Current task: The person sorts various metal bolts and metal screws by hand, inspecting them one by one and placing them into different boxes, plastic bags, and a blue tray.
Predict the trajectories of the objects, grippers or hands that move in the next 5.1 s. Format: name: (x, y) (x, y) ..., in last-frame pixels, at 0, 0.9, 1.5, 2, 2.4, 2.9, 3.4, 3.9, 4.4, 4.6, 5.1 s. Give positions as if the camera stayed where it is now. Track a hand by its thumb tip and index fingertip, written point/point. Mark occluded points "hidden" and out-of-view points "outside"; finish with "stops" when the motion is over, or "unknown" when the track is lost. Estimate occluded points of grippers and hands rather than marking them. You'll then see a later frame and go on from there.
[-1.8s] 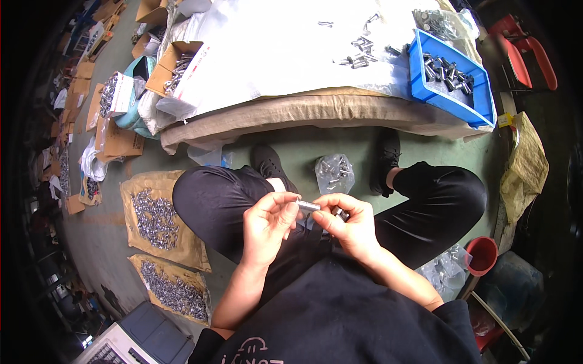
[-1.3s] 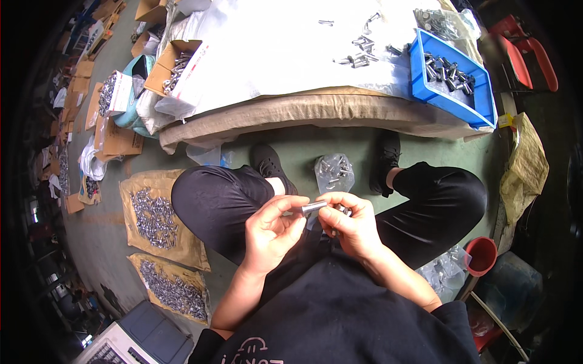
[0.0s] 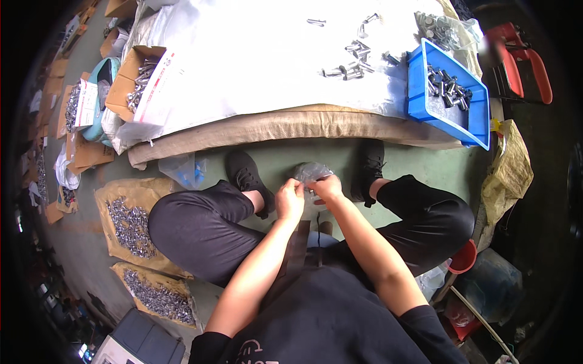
handful of metal bolts: (351, 62) (351, 62) (346, 64) (345, 56) (348, 45) (351, 46) (304, 13) (313, 13) (337, 21) (345, 24) (321, 134)
left hand: (300, 184)/(296, 185) (334, 69)/(328, 59) (341, 81)/(340, 63) (338, 63)/(341, 54) (365, 65)/(356, 47) (357, 48)/(353, 40) outside/(322, 3) (329, 24)/(320, 21) (355, 32)/(344, 29) (350, 30)/(342, 31) (314, 92)/(330, 96)
right hand: (308, 182)/(310, 184) (327, 207)/(325, 202) (327, 215)/(325, 210) (323, 214)/(321, 209) (322, 215)/(319, 208) (321, 217)/(318, 209) (324, 219)/(322, 211) (321, 221)/(317, 213) (319, 223)/(315, 215) (319, 220)/(315, 211) (340, 173)/(339, 164)

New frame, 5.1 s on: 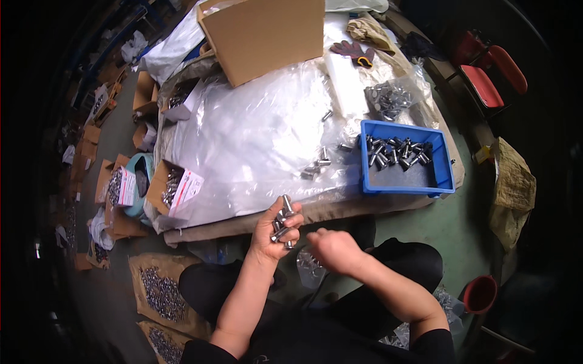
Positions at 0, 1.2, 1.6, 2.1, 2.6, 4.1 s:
handful of metal bolts: (282, 226) (278, 314) (281, 321) (280, 308) (286, 308) (281, 319)
small bunch of metal bolts: hidden (290, 298) (292, 294) (303, 309) (303, 309) (309, 296)
left hand: (276, 198)/(287, 199) (267, 286)/(287, 297) (276, 291)/(293, 302) (290, 305)/(287, 291) (292, 308)/(291, 292) (274, 289)/(294, 286)
right hand: (314, 250)/(315, 243) (290, 302)/(289, 293) (292, 300)/(290, 292) (286, 313)/(284, 303) (291, 314)/(285, 305) (295, 305)/(303, 293)

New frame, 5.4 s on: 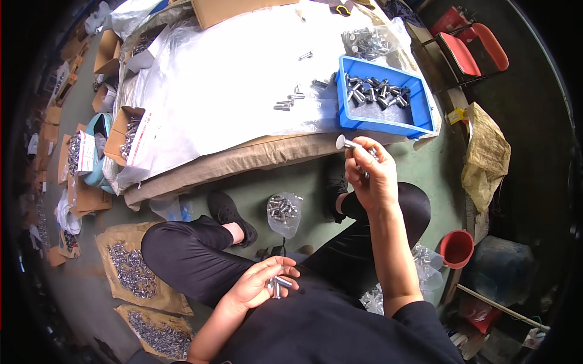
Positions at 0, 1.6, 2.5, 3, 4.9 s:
handful of metal bolts: (278, 285) (264, 244) (263, 253) (257, 251) (252, 265)
small bunch of metal bolts: (366, 159) (392, 108) (296, 252) (299, 251) (283, 261)
left hand: (275, 263)/(293, 265) (253, 230)/(273, 214) (261, 256)/(271, 230) (262, 254)/(263, 231) (235, 244)/(251, 222)
right hand: (359, 148)/(356, 140) (383, 99)/(386, 91) (273, 265)/(275, 252) (273, 264)/(276, 253) (262, 270)/(261, 257)

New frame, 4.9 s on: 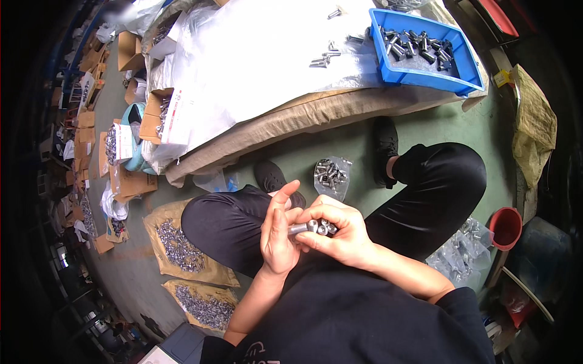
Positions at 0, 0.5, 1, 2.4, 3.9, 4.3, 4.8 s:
small bunch of metal bolts: (326, 227) (351, 203) (314, 231) (333, 210) hidden hidden hidden
left hand: (274, 209)/(293, 185) (281, 202)/(297, 188) (282, 200)/(293, 188) (294, 204)/(281, 175) (305, 214)/(304, 198) (305, 218)/(303, 198) (309, 225)/(308, 201)
right hand: (303, 237)/(302, 222) (351, 195)/(343, 190) (304, 232)/(300, 220) (316, 219)/(314, 209) (325, 213)/(321, 195) (324, 212)/(319, 196) (327, 204)/(312, 203)

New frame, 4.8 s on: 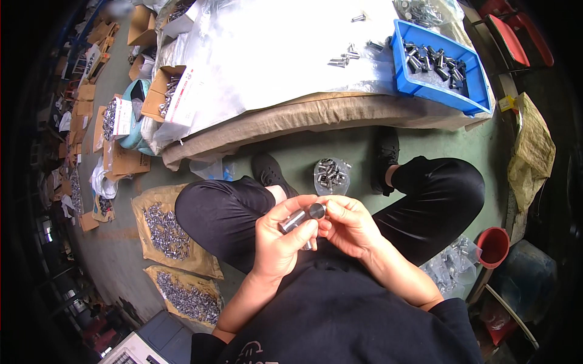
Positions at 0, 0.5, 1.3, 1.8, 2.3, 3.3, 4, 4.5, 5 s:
handful of metal bolts: (295, 226) (295, 226) (292, 238) (285, 228) (287, 226) (291, 233) (284, 230) (289, 235) (291, 235)
left hand: (314, 223)/(314, 198) (302, 217)/(307, 194) (285, 208)/(307, 199) (297, 218)/(296, 197) (300, 223)/(300, 198) (290, 210)/(297, 200) (304, 222)/(299, 197) (298, 216)/(295, 196) (297, 217)/(294, 195)
right hand: (333, 203)/(317, 201) (326, 212)/(326, 193) (322, 210)/(317, 201) (321, 212)/(316, 196) (324, 207)/(312, 199) (317, 217)/(313, 200) (322, 211)/(309, 201) (319, 215)/(313, 201) (319, 215)/(316, 197)

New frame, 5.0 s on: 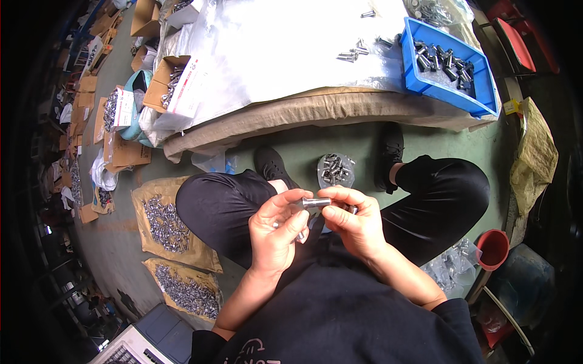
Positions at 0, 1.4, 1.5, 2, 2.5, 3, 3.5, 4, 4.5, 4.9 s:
handful of metal bolts: (296, 231) (302, 226) (303, 226) (300, 236) (290, 217) (292, 214) (295, 229) (294, 244) (308, 214) (305, 214)
metal bolt: hidden hidden hidden (321, 200) (317, 201) (319, 201) (305, 213) (317, 205) (462, 75) hidden
left hand: (303, 213)/(301, 191) (295, 196)/(306, 186) (296, 196)/(305, 186) (301, 201)/(316, 209) (311, 212)/(306, 192) (307, 210)/(307, 192) (308, 219)/(303, 176) (307, 217)/(307, 199) (302, 214)/(317, 195) (311, 218)/(302, 180)
right hand: (326, 211)/(323, 193) (308, 229)/(308, 213) (309, 227)/(308, 212) (329, 203)/(322, 193) (329, 204)/(321, 191) (330, 204)/(321, 190) (315, 214)/(313, 212) (329, 209)/(324, 196) (461, 71)/(455, 71) (321, 212)/(320, 201)

